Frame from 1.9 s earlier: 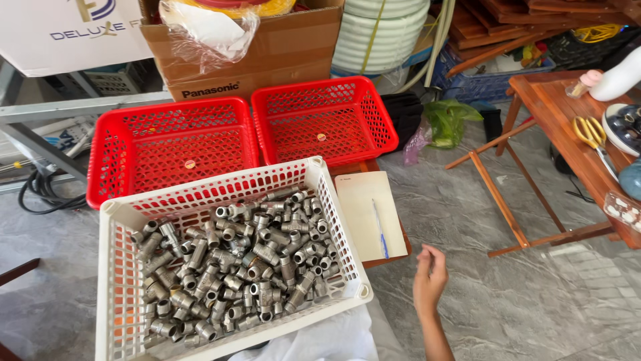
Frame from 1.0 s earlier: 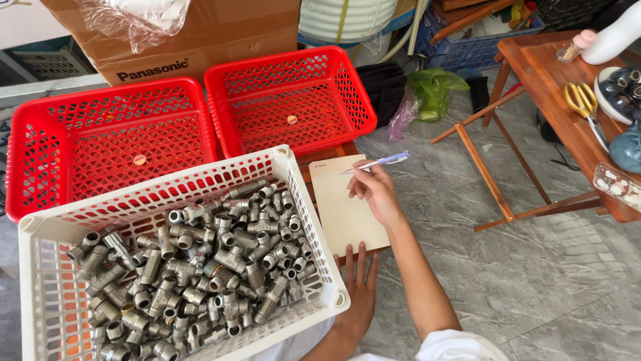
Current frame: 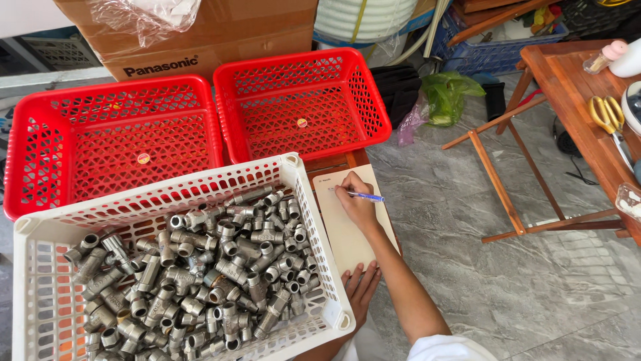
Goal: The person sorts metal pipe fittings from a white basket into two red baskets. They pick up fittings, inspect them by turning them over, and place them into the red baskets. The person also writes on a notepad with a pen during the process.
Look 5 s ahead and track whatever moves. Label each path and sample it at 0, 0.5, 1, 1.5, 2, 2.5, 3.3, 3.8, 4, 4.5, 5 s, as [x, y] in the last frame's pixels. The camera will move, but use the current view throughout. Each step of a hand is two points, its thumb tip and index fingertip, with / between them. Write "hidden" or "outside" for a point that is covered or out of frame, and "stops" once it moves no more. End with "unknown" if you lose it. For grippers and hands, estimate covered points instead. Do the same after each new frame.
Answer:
blue and white ballpoint pen: [359, 195] [358, 195] [359, 194] [360, 194] [360, 193] [362, 193] [374, 188] [371, 211] [366, 219] [364, 223] [361, 226]
left hand: [362, 288]/[384, 264] [363, 286]/[384, 263] [362, 288]/[384, 264] [361, 288]/[383, 264] [360, 289]/[383, 265] [362, 288]/[384, 264] [360, 288]/[384, 264] [362, 268]/[385, 257] [365, 278]/[384, 258] stops
right hand: [334, 183]/[343, 190] [331, 182]/[342, 190] [334, 184]/[345, 190] [335, 182]/[345, 188] [336, 182]/[345, 188] [339, 183]/[347, 189] [346, 179]/[353, 181] [341, 210]/[349, 212] [337, 215]/[345, 217] [335, 216]/[346, 223] [333, 218]/[343, 224]

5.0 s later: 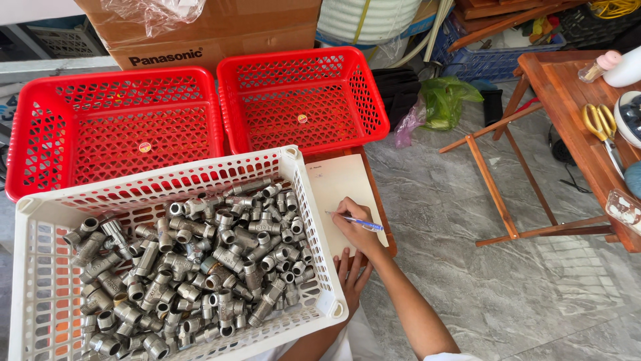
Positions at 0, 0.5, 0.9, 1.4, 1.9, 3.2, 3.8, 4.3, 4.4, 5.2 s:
blue and white ballpoint pen: [357, 221] [359, 221] [359, 220] [360, 218] [360, 218] [368, 220] [359, 229] [336, 242] [337, 244] [341, 242]
left hand: [355, 274]/[377, 252] [354, 273]/[377, 252] [353, 274]/[377, 252] [350, 275]/[376, 252] [352, 274]/[375, 251] [350, 275]/[376, 253] [353, 281]/[375, 257] [352, 296]/[369, 265] [352, 298]/[368, 268] [348, 302]/[355, 270]
right hand: [329, 211]/[339, 218] [332, 212]/[343, 217] [333, 210]/[343, 216] [336, 211]/[346, 216] [336, 210]/[346, 216] [340, 203]/[348, 209] [337, 203]/[340, 204] [341, 211]/[330, 196] [346, 211]/[333, 197] [357, 208]/[333, 192]

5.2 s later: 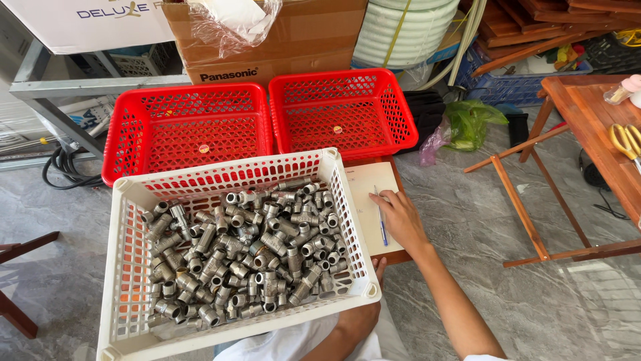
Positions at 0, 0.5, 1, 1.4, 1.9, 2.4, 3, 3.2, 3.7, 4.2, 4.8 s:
metal tee pipe fitting: hidden hidden hidden hidden hidden hidden hidden hidden [271, 219] [271, 217] [276, 197]
left hand: [377, 296]/[385, 266] [381, 316]/[383, 301] [380, 338]/[392, 331] [372, 344]/[378, 332] [333, 308]/[341, 296] [301, 232]/[304, 228] [262, 205]/[265, 194] [261, 208]/[261, 198] [258, 217]/[260, 201] [260, 225]/[262, 203] [263, 218]/[263, 199]
right hand: [387, 207]/[366, 191] [367, 192]/[351, 182] [303, 199]/[290, 192] [274, 204]/[263, 201] [277, 211]/[267, 206] [274, 215]/[267, 213] [279, 213]/[270, 208] [278, 215]/[269, 209] [276, 220]/[270, 213] [278, 215]/[271, 209] [282, 193]/[277, 181]

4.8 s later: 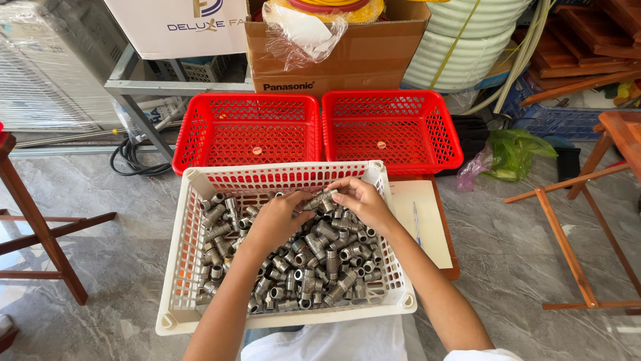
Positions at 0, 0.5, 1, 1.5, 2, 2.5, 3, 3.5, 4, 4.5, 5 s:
metal tee pipe fitting: [322, 200] [322, 195] [324, 193] [323, 194] [319, 193] [315, 181] [312, 181] [308, 178] [305, 181] [310, 183] [310, 185]
left hand: [309, 218]/[310, 201] [311, 210]/[309, 192] [311, 208]/[310, 190] [311, 208]/[311, 191] [308, 205]/[307, 190] [310, 191]/[306, 175] [306, 191]/[301, 176] [305, 184]/[301, 172] [300, 188]/[297, 171] [305, 193]/[299, 174] [304, 195]/[299, 178]
right hand: [330, 196]/[326, 185] [331, 193]/[328, 177] [333, 192]/[329, 177] [331, 192]/[328, 178] [327, 189]/[324, 175] [321, 175]/[319, 164] [318, 175]/[316, 166] [314, 172]/[312, 160] [314, 178]/[312, 166] [320, 182]/[319, 169] [322, 185]/[320, 173]

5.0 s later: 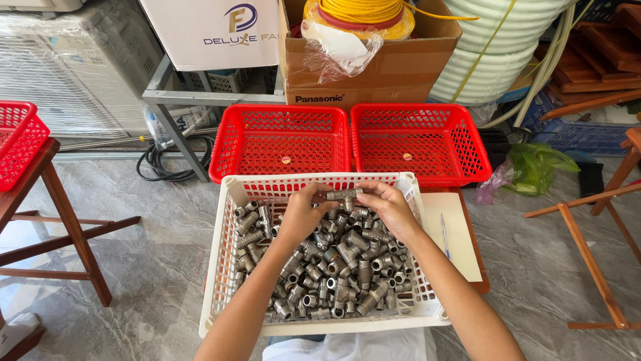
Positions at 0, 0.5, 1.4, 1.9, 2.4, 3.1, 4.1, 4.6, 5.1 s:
metal tee pipe fitting: [344, 196] [344, 197] [344, 196] [346, 203] [350, 210] [354, 211] [356, 216] [356, 214] [354, 209]
left hand: [338, 205]/[332, 188] [337, 206]/[332, 188] [337, 208]/[333, 190] [337, 219]/[335, 201] [341, 223]/[339, 207] [345, 223]/[343, 206] [358, 227]/[358, 211] [357, 225]/[356, 209] [346, 220]/[345, 205]
right hand: [355, 196]/[353, 184] [355, 196]/[353, 185] [355, 198]/[353, 184] [354, 202]/[353, 188] [361, 211]/[356, 200] [364, 213]/[358, 199] [360, 215]/[349, 203] [362, 213]/[352, 202] [366, 208]/[360, 197]

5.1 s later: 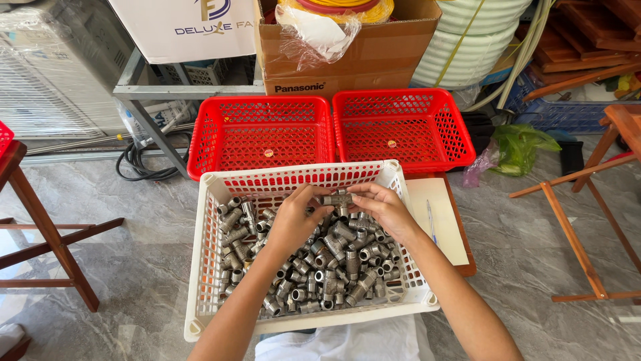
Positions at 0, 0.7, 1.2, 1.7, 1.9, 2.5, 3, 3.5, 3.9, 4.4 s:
left hand: [330, 211]/[328, 196] [325, 212]/[323, 199] [329, 214]/[328, 202] [334, 215]/[337, 206] [332, 210]/[337, 204] [332, 199]/[330, 190] [338, 205]/[332, 190] [345, 211]/[342, 191] [342, 213]/[341, 192] [331, 211]/[330, 194]
right hand: [350, 198]/[344, 187] [349, 205]/[343, 190] [349, 207]/[342, 191] [352, 198]/[345, 184] [354, 195]/[347, 184] [354, 191]/[351, 189] [351, 191]/[344, 196] [346, 199]/[338, 207] [352, 190]/[343, 187] [345, 200]/[346, 183]

